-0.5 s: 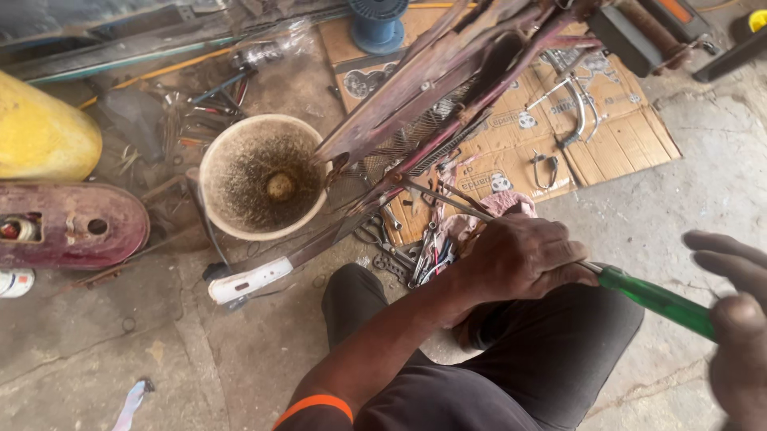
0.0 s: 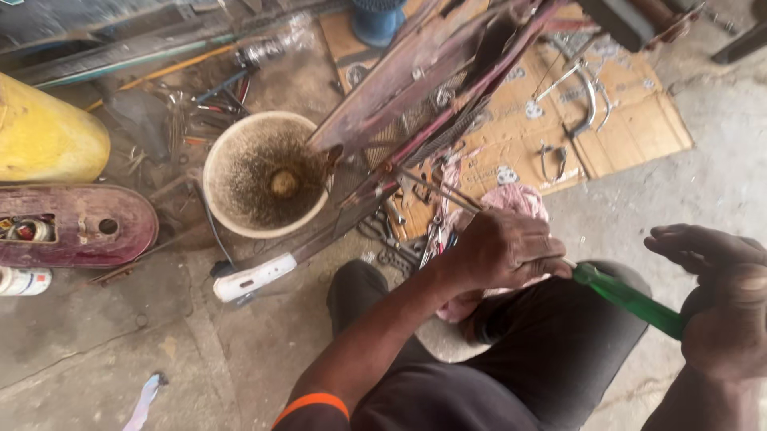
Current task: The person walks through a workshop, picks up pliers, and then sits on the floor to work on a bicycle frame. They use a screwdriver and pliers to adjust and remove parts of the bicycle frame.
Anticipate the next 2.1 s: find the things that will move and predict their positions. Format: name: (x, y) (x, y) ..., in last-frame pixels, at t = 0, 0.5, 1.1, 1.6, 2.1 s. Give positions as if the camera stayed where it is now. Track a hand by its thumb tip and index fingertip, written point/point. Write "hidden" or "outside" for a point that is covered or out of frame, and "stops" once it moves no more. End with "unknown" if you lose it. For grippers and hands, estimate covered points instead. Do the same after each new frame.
long green-handled screwdriver: (561, 261) (550, 242) (529, 133) (490, 218) (511, 201)
left hand: (569, 282)/(558, 258) (476, 212)/(464, 197) (412, 189)/(380, 188) (401, 185)/(375, 169) (403, 177)/(390, 157)
right hand: (748, 279)/(690, 249) (610, 295)/(631, 258) (566, 155)/(569, 118) (552, 267)/(551, 233) (564, 250)/(562, 231)

